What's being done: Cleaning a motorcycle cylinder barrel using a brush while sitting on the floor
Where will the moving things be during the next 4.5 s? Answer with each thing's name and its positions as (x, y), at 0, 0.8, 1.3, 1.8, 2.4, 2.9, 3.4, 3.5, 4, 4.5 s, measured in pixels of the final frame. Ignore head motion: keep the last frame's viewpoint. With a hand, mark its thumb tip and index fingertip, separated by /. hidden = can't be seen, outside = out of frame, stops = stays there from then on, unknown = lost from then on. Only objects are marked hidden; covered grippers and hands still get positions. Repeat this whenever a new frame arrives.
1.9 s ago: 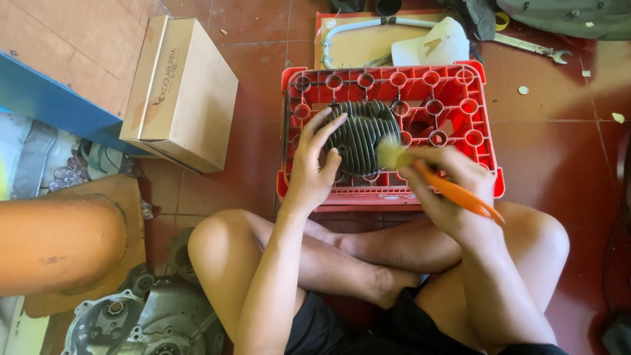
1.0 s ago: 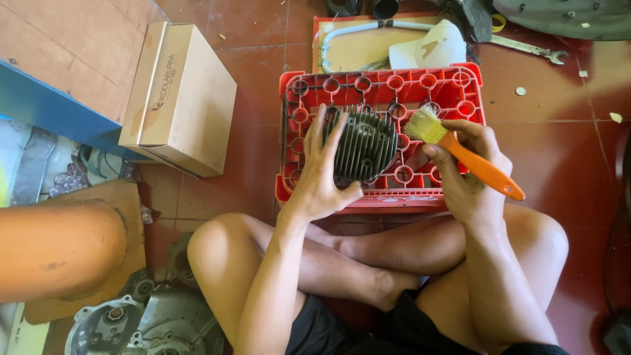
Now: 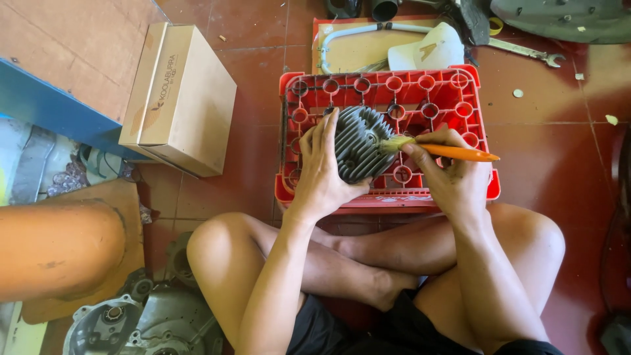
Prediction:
dark finned motorcycle cylinder head: (359, 144) (360, 143) (364, 146) (367, 151) stops
orange-handled paintbrush: (438, 150) (451, 154) (434, 175) (431, 148) (435, 144) (443, 148) (424, 154) (425, 152) (433, 155) (439, 157)
left hand: (367, 181)/(336, 105) (383, 175)/(329, 109) (387, 187)/(342, 110) (383, 195)/(341, 111) (383, 194)/(345, 113) (380, 197)/(356, 117) (370, 193)/(355, 118) (367, 192)/(354, 117) (358, 184)/(350, 116) (407, 248)/(399, 225)
right hand: (407, 147)/(419, 139) (423, 148)/(429, 144) (404, 187)/(404, 173) (407, 143)/(410, 127) (411, 146)/(417, 129) (409, 159)/(418, 138) (398, 157)/(403, 149) (402, 151)/(408, 143) (406, 167)/(408, 155) (418, 169)/(422, 155)

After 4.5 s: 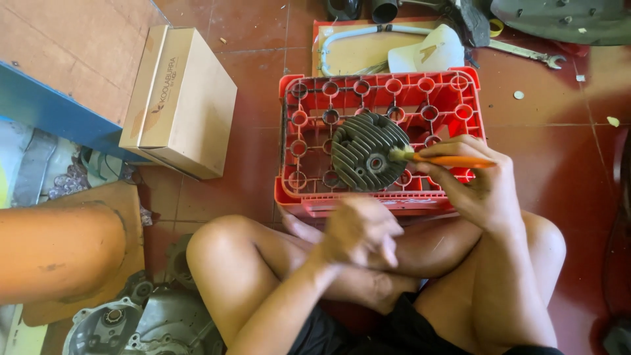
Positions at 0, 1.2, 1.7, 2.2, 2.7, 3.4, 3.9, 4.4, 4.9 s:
dark finned motorcycle cylinder head: (371, 152) (380, 161) (383, 158) (374, 164) (369, 163) (361, 164) (363, 161) (369, 158) (369, 153)
orange-handled paintbrush: (439, 159) (450, 162) (426, 190) (467, 205) (372, 210) (393, 200) (390, 195) (459, 204) (428, 208)
left hand: (407, 250)/(398, 227) (386, 128)/(394, 117) (389, 129)/(402, 122) (381, 136)/(401, 128) (345, 117)/(366, 125) (339, 115)/(365, 124) (348, 124)/(363, 116) (359, 196)/(367, 133) (365, 195)/(368, 122)
right hand: (418, 171)/(422, 157) (440, 173)/(435, 159) (412, 194)/(419, 186) (447, 204)/(458, 193) (358, 206)/(361, 199) (384, 192)/(387, 197) (376, 194)/(375, 193) (445, 203)/(451, 193) (418, 203)/(414, 199)

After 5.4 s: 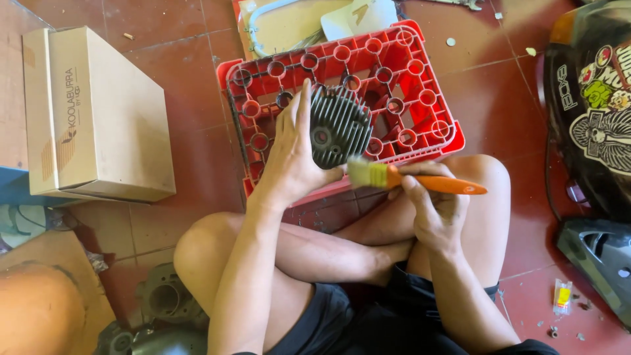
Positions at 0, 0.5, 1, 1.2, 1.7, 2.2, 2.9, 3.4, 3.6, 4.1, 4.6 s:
orange-handled paintbrush: (416, 180) (410, 174) (429, 162) (426, 159) (388, 143) (389, 147) (401, 168) (414, 169) (426, 169) (414, 162) (428, 161)
left hand: (347, 166)/(307, 78) (350, 168)/(310, 80) (332, 181)/(335, 99) (340, 169)/(333, 110) (355, 165)/(341, 92) (355, 165)/(344, 94) (354, 166)/(344, 93) (352, 162)/(330, 99) (353, 167)/(331, 100) (347, 163)/(327, 99) (341, 173)/(328, 103)
right hand: (396, 182)/(397, 171) (391, 175)/(395, 166) (416, 158)/(417, 151) (413, 155)/(415, 147) (371, 148)/(372, 140) (381, 152)/(378, 146) (386, 171)/(382, 163) (399, 168)/(399, 162) (409, 168)/(412, 159) (400, 158)/(403, 151) (407, 162)/(423, 150)

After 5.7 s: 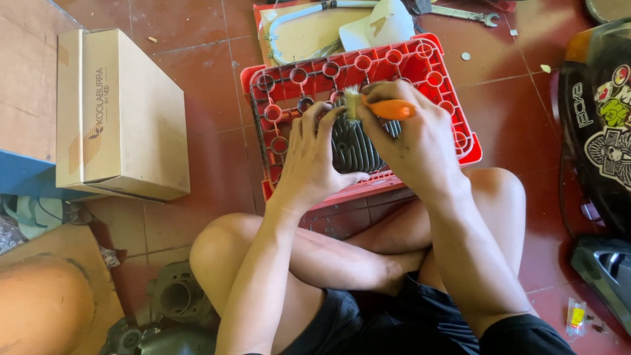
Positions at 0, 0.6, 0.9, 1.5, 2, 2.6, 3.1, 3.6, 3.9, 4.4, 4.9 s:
orange-handled paintbrush: (378, 106) (386, 206) (439, 165) (372, 169) (403, 195) (359, 145) (372, 202) (377, 217) (397, 219) (404, 215) (416, 209)
left hand: (362, 181)/(344, 108) (347, 179)/(344, 104) (340, 169)/(344, 107) (341, 170)/(331, 96) (338, 169)/(332, 97) (336, 175)/(328, 96) (347, 148)/(327, 94) (349, 145)/(330, 97) (345, 145)/(331, 97) (368, 156)/(366, 114) (369, 155)/(367, 113)
right hand: (363, 105)/(371, 101) (370, 200)/(376, 198) (404, 150)/(419, 145) (358, 164)/(361, 162) (379, 185)/(386, 182) (344, 143)/(351, 144) (357, 194)/(357, 192) (366, 207)/(366, 209) (381, 209)/(384, 207) (392, 204)/(396, 199) (399, 197)/(402, 191)

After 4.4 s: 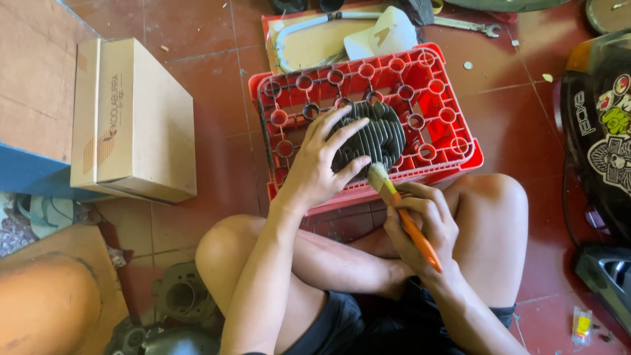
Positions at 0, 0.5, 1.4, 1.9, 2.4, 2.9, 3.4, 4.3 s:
orange-handled paintbrush: (404, 217) (416, 211) (423, 185) (392, 177) (391, 181) (401, 186) (406, 188) (415, 194)
right hand: (392, 206)/(396, 201) (400, 200)/(402, 193) (401, 189)/(406, 182) (376, 181)/(382, 176) (372, 182)/(376, 175) (380, 184)/(385, 173) (384, 184)/(390, 174) (392, 198)/(399, 187)

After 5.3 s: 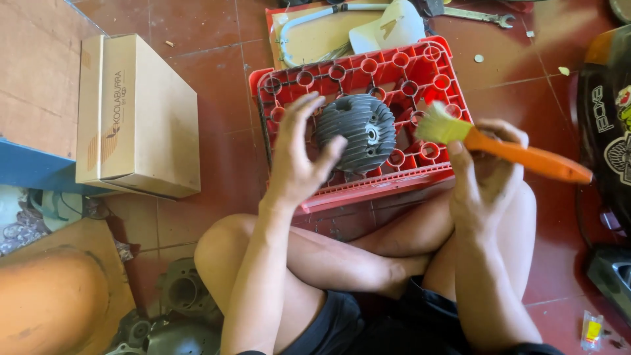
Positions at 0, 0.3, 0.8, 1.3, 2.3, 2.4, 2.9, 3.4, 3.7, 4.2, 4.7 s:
dark finned motorcycle cylinder head: (356, 134) (357, 132) (356, 125) (358, 126) (353, 120) (353, 122) (350, 121) (349, 124) (350, 124) (353, 124) (348, 99)
orange-handled paintbrush: (499, 148) (387, 95) (417, 119) (409, 128) (482, 109) (481, 112) (466, 118) (464, 114) (462, 111) (464, 109) (473, 105)
left hand: (343, 139)/(322, 97) (372, 173)/(335, 98) (373, 168)/(337, 91) (372, 167)/(339, 92) (370, 162)/(353, 133) (371, 164)/(350, 134) (347, 164)/(347, 143) (368, 170)/(347, 142) (372, 159)/(350, 136) (375, 165)/(343, 78) (374, 132)/(318, 80)
right hand: (456, 147)/(484, 126) (364, 117)/(367, 94) (388, 128)/(398, 116) (386, 127)/(387, 111) (451, 115)/(475, 102) (448, 118)/(475, 104) (432, 121)/(455, 109) (435, 120)/(454, 105) (435, 118)/(453, 103) (439, 114)/(454, 100) (450, 109)/(465, 98)

